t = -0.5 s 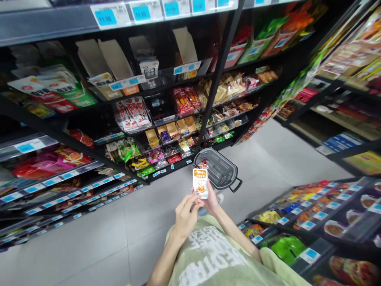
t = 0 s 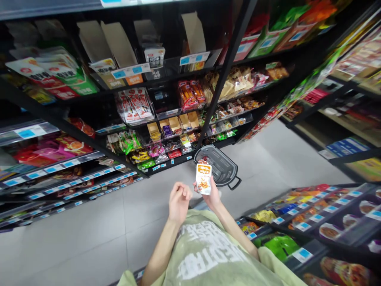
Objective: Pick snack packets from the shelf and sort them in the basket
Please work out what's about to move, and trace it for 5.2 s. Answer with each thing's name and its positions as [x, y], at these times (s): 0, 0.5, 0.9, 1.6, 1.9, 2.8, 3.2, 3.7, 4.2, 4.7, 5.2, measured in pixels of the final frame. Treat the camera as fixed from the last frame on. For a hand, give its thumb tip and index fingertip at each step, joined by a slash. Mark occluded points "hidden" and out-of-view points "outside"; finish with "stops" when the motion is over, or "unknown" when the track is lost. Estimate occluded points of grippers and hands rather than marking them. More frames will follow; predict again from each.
left hand: [184, 189]/[184, 191] [176, 199]/[171, 196] [177, 199]/[172, 195] [174, 197]/[169, 193] [174, 195]/[171, 193] [183, 190]/[179, 191] [175, 186]/[176, 202] [184, 189]/[175, 203] [184, 196]/[182, 204] [175, 189]/[174, 206] [177, 191]/[173, 201]

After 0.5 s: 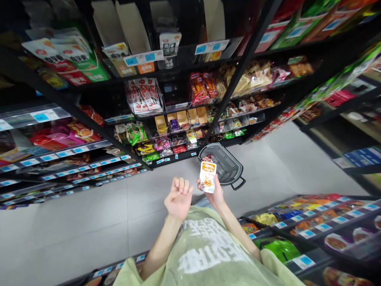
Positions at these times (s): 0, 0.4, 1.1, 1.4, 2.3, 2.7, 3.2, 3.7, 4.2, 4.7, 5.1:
left hand: [181, 193]/[177, 189] [183, 192]/[177, 188] [179, 190]/[175, 186] [180, 189]/[176, 186] [188, 184]/[184, 185] [181, 180]/[180, 196] [190, 184]/[179, 196] [190, 190]/[187, 198] [181, 183]/[179, 199] [183, 185]/[178, 195] [183, 185]/[178, 192]

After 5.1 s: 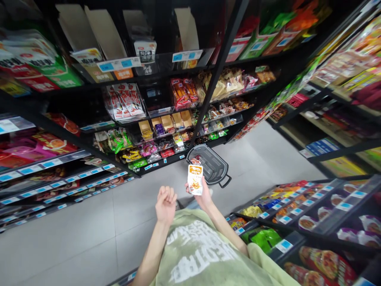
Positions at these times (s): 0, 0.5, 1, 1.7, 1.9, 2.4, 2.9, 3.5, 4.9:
left hand: [169, 191]/[165, 198] [158, 192]/[163, 207] [173, 194]/[164, 206] [173, 192]/[164, 204] [171, 192]/[163, 203] [168, 193]/[167, 193] [164, 189]/[165, 199] [172, 193]/[164, 204] [174, 195]/[166, 205]

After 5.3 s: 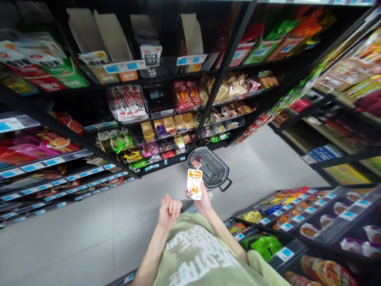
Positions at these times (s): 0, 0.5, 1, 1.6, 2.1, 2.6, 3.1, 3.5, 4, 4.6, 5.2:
left hand: [169, 194]/[170, 213] [173, 196]/[177, 208] [175, 199]/[182, 207] [169, 195]/[175, 201] [173, 193]/[172, 184] [173, 200]/[177, 194] [178, 196]/[179, 194] [176, 194]/[178, 194] [176, 193]/[177, 192] [172, 192]/[174, 186] [186, 196]/[187, 189]
right hand: [201, 181]/[190, 182] [203, 181]/[192, 182] [204, 182]/[193, 183] [202, 180]/[190, 182] [202, 183]/[190, 184] [204, 183]/[193, 184] [202, 181]/[190, 183] [203, 182]/[191, 183] [203, 181]/[191, 182] [201, 180]/[189, 182] [189, 191]/[189, 185]

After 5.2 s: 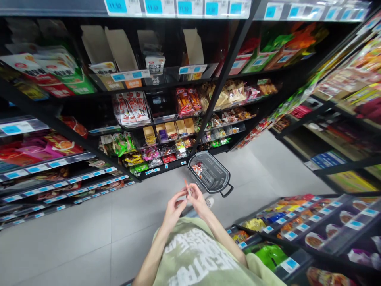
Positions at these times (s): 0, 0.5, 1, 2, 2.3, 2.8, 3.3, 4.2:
white and orange snack packet: [189, 193] [185, 190] [187, 193] [183, 189] stops
left hand: [187, 200]/[187, 193] [182, 197]/[179, 189] [188, 201]/[181, 190] [183, 198]/[178, 192] [181, 197]/[176, 192] stops
right hand: [189, 195]/[190, 189] [188, 193]/[191, 187] [188, 194]/[186, 195] stops

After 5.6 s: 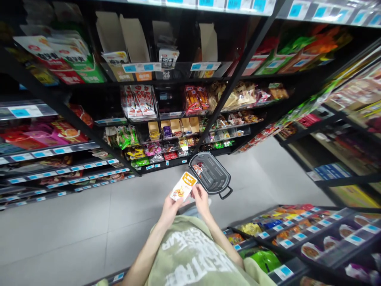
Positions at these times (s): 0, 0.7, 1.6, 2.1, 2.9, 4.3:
white and orange snack packet: [183, 188] [191, 198] [192, 198] stops
left hand: [183, 198]/[182, 188] [193, 212]/[191, 216] [195, 213]/[193, 214] [194, 209]/[195, 210] [192, 212]/[192, 214] [190, 202]/[195, 209]
right hand: [193, 187]/[192, 193] [197, 187]/[195, 192] [199, 186]/[196, 192] [196, 185]/[194, 192] [195, 185]/[193, 191] [200, 184]/[195, 190]

